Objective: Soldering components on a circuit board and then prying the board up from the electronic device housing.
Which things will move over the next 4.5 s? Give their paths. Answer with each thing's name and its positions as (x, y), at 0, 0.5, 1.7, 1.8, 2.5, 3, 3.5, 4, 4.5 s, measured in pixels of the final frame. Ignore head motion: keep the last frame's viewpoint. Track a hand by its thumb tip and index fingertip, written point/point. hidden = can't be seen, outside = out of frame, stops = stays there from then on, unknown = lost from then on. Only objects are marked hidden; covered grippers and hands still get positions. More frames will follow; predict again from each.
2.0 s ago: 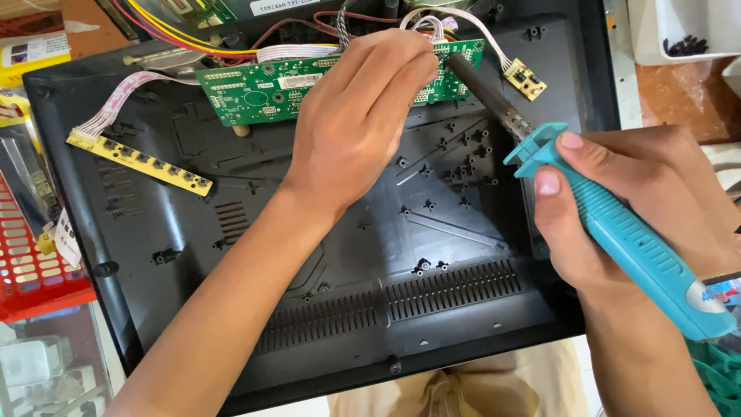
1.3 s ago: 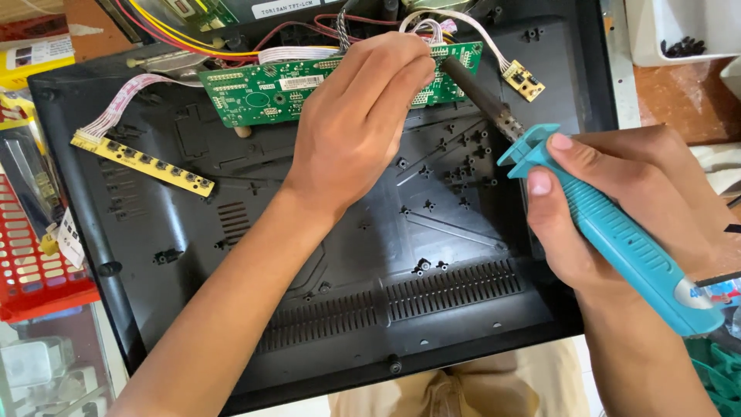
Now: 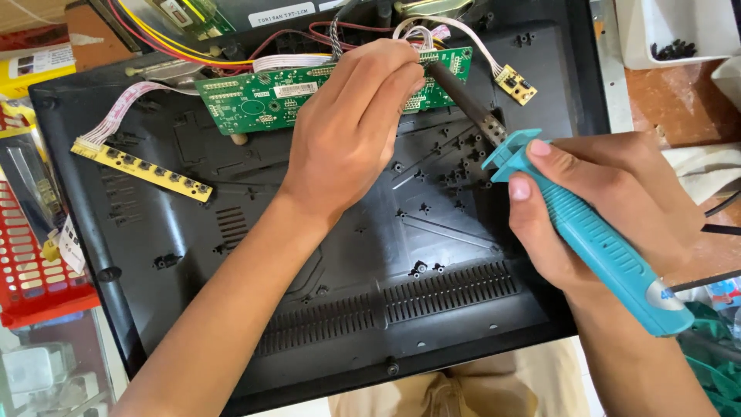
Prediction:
teal soldering iron: (557, 198) (556, 199) (555, 201) (556, 201) (553, 198) (556, 200) (555, 232) (568, 214) (555, 202)
left hand: (412, 73)/(417, 72) (408, 70)/(413, 76) (405, 67)/(408, 61) (405, 69)/(408, 62) (402, 66)/(406, 66) (403, 66)/(406, 64) (402, 77)/(407, 59) (398, 68)/(402, 64) (401, 69)/(406, 61)
right hand: (521, 170)/(535, 146) (518, 171)/(536, 146) (519, 170)/(535, 149) (520, 170)/(535, 149) (520, 169)/(535, 147) (520, 171)/(536, 150) (517, 203)/(527, 166) (525, 185)/(553, 181) (518, 169)/(534, 144)

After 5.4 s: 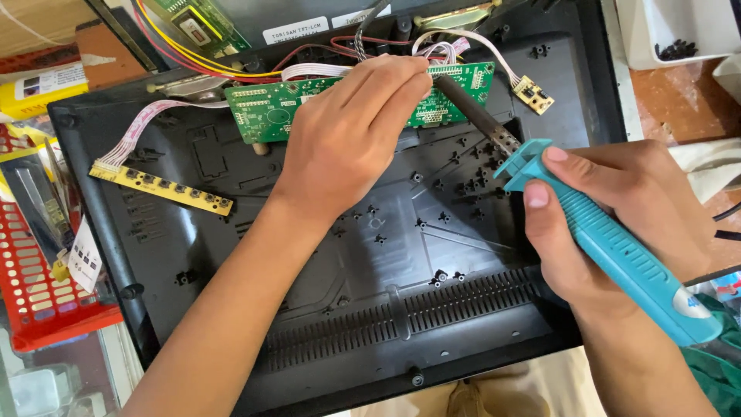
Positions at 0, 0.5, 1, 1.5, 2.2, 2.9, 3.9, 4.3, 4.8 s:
left hand: (420, 86)/(426, 76) (416, 84)/(421, 79) (415, 84)/(420, 76) (409, 81)/(415, 79) (413, 81)/(415, 81) (408, 83)/(412, 83) (405, 85)/(407, 86) stops
right hand: (536, 177)/(551, 151) (538, 178)/(551, 157) (533, 183)/(553, 154) (531, 175)/(546, 156) (531, 182)/(546, 161) (528, 181)/(559, 200) (517, 179)/(572, 217) (521, 179)/(567, 214) (516, 181)/(571, 219)

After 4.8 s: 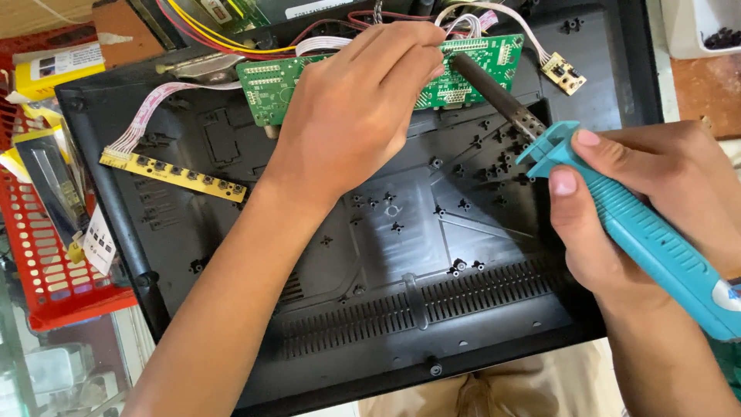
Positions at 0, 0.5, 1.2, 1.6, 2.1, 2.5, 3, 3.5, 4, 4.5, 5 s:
teal soldering iron: (603, 192) (604, 188) (608, 187) (610, 188) (610, 184) (611, 183) (612, 184) (620, 186) (633, 187) (655, 184) (654, 176)
left hand: (429, 58)/(431, 62) (427, 57)/(429, 61) (429, 54)/(426, 61) (424, 52)/(425, 60) (433, 49)/(429, 58) (433, 46)/(430, 58) (422, 41)/(430, 59) (432, 38)/(434, 62) (432, 38)/(439, 61) (437, 39)/(445, 62) (477, 70)/(468, 84)
right hand: (555, 165)/(611, 207) (557, 163)/(571, 160) (567, 165)/(592, 124) (568, 162)/(596, 122) (570, 159)/(596, 123) (569, 160)/(596, 120) (570, 162)/(592, 113) (580, 163)/(606, 119) (595, 161)/(619, 126) (616, 149)/(637, 122) (614, 147)/(638, 120)

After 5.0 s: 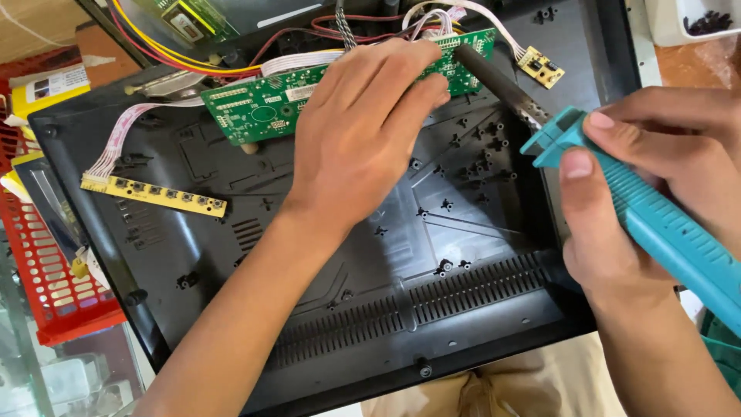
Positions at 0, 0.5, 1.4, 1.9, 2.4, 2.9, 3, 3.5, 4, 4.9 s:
teal soldering iron: (619, 177) (643, 179) (620, 198) (623, 197) (624, 198) (638, 198) (638, 201) (643, 199) (620, 206) (611, 202)
left hand: (439, 75)/(430, 90) (426, 55)/(427, 80) (427, 50)/(425, 69) (434, 57)/(429, 67) (436, 58)/(433, 69) (435, 56)/(432, 66) (435, 56)/(432, 68) (432, 62)/(437, 78) (423, 64)/(424, 75) (423, 64)/(424, 75)
right hand: (577, 150)/(603, 119) (605, 148)/(624, 119) (582, 174)/(592, 142) (583, 173)/(596, 143) (584, 173)/(601, 141) (595, 162)/(606, 140) (597, 164)/(605, 142) (610, 166)/(619, 145) (580, 184)/(596, 148) (573, 186)/(587, 143)

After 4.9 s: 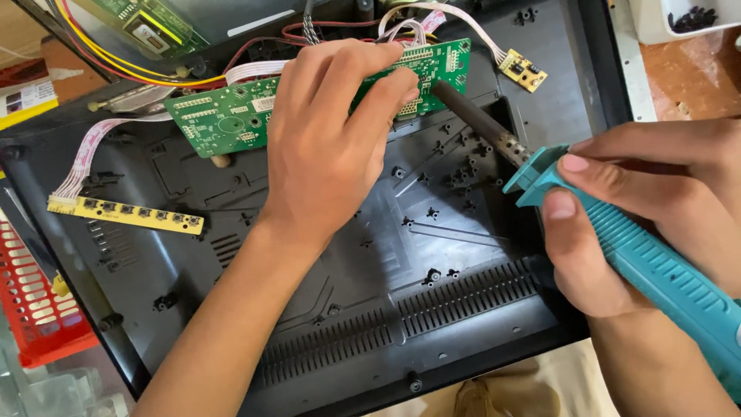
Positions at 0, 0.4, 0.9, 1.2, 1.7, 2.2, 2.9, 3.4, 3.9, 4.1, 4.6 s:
teal soldering iron: (597, 213) (595, 211) (595, 210) (598, 212) (597, 214) (600, 215) (602, 216) (617, 211) (615, 205) (613, 206) (610, 212)
left hand: (399, 71)/(400, 83) (406, 71)/(403, 79) (407, 69)/(409, 75) (410, 73)/(408, 83) (409, 80)/(403, 91) (412, 83)/(404, 96) (413, 80)/(407, 97) (422, 84)/(406, 98) (433, 96)/(427, 91) (432, 94)/(429, 89) (430, 94)/(419, 96)
right hand: (558, 197)/(571, 151) (555, 191)/(567, 152) (556, 190)/(567, 153) (560, 189)/(571, 154) (562, 189)/(568, 153) (563, 190)/(571, 156) (566, 192)/(575, 157) (579, 185)/(584, 155) (577, 180)/(585, 149) stops

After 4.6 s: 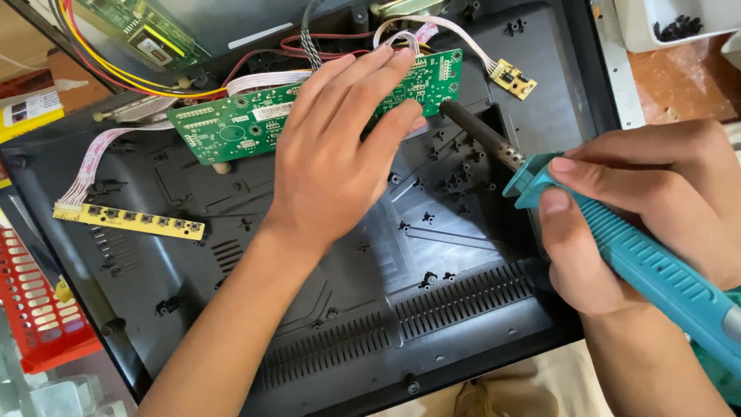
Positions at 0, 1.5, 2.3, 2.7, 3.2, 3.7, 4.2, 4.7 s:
teal soldering iron: (594, 215) (571, 228) (564, 232) (570, 229) (583, 224) (599, 226) (595, 227) (588, 230)
green circuit board: (317, 105) (314, 102) (308, 105) (305, 105) stops
left hand: (423, 103)/(413, 105) (399, 103)/(393, 107) (399, 100)/(403, 78) (391, 97)/(386, 105) (384, 92)/(384, 99) (371, 84)/(385, 97) (374, 85)/(385, 95) (375, 89)/(383, 96)
right hand: (559, 188)/(563, 162) (530, 191)/(533, 178) (530, 208)/(536, 178) (535, 208)/(547, 167) (540, 202)/(557, 160) (562, 203)/(582, 169) (557, 204)/(576, 171) (544, 212)/(564, 170)

